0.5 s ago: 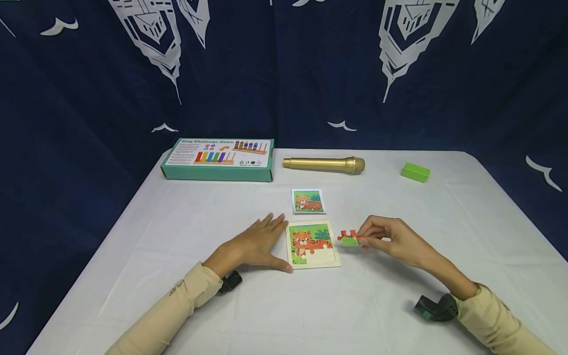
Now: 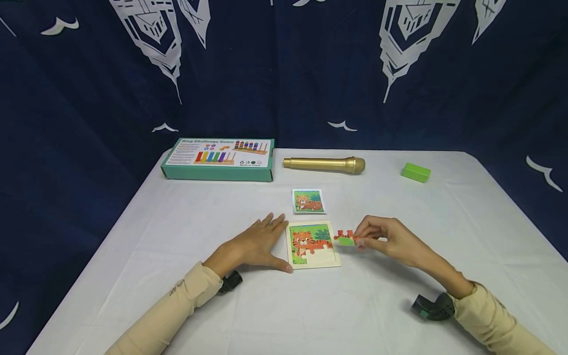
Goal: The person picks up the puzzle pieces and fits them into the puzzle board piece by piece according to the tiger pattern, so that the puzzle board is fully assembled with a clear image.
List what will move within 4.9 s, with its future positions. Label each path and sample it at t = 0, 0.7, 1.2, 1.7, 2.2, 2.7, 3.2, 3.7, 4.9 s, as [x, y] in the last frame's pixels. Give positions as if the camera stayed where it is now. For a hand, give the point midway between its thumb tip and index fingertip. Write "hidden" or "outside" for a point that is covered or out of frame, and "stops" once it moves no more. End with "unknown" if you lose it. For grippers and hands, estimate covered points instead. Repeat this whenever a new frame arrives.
orange and green puzzle edge piece: [345, 239] [340, 241] [337, 242] [335, 243] [331, 244] [328, 245] [324, 247] [321, 250] [313, 254]
right hand: [363, 242] [358, 244] [355, 245] [353, 246] [349, 246] [345, 248] [341, 250] [337, 252] [330, 256]

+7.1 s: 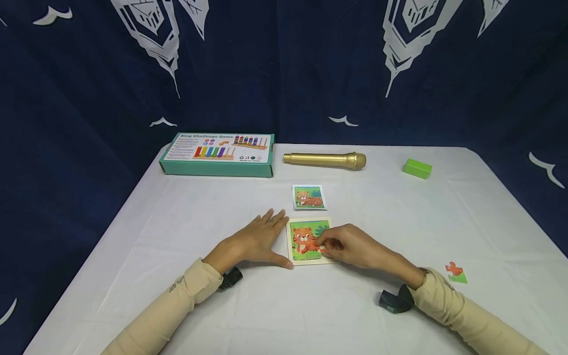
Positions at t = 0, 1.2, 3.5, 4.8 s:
right hand: [326, 252] [325, 253] [458, 261] [461, 271]

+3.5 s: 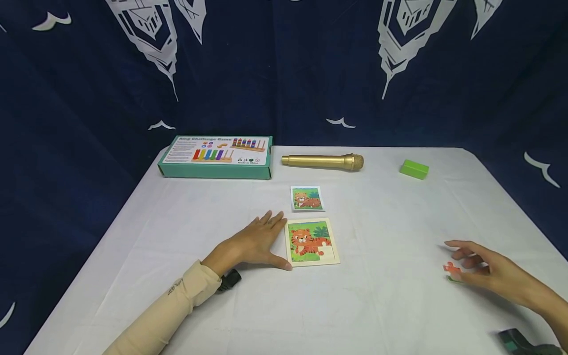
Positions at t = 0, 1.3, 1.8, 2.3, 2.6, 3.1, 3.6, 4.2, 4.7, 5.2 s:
orange and green puzzle corner piece: [453, 270] [455, 269] [445, 259] [426, 244] [416, 236] [404, 232] [392, 230] [385, 229] [376, 230] [368, 231]
right hand: [455, 260] [458, 270] [449, 256] [432, 242] [422, 234] [415, 233] [404, 231] [397, 231] [389, 231] [382, 233]

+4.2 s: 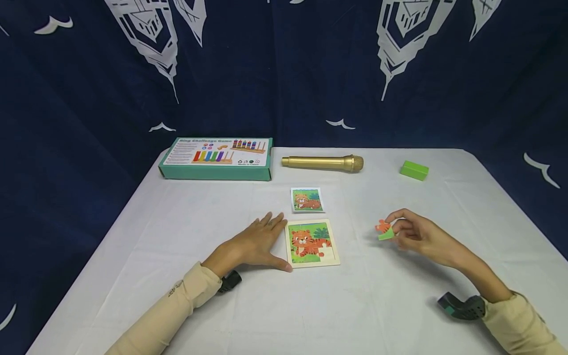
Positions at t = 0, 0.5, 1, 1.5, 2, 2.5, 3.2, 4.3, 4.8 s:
orange and green puzzle corner piece: [384, 230] [376, 231] [368, 232] [358, 233] [347, 240] [339, 243] [329, 250] stops
right hand: [397, 232] [389, 232] [382, 234] [371, 236] [360, 243] [351, 246] [342, 252] [337, 254] [336, 254]

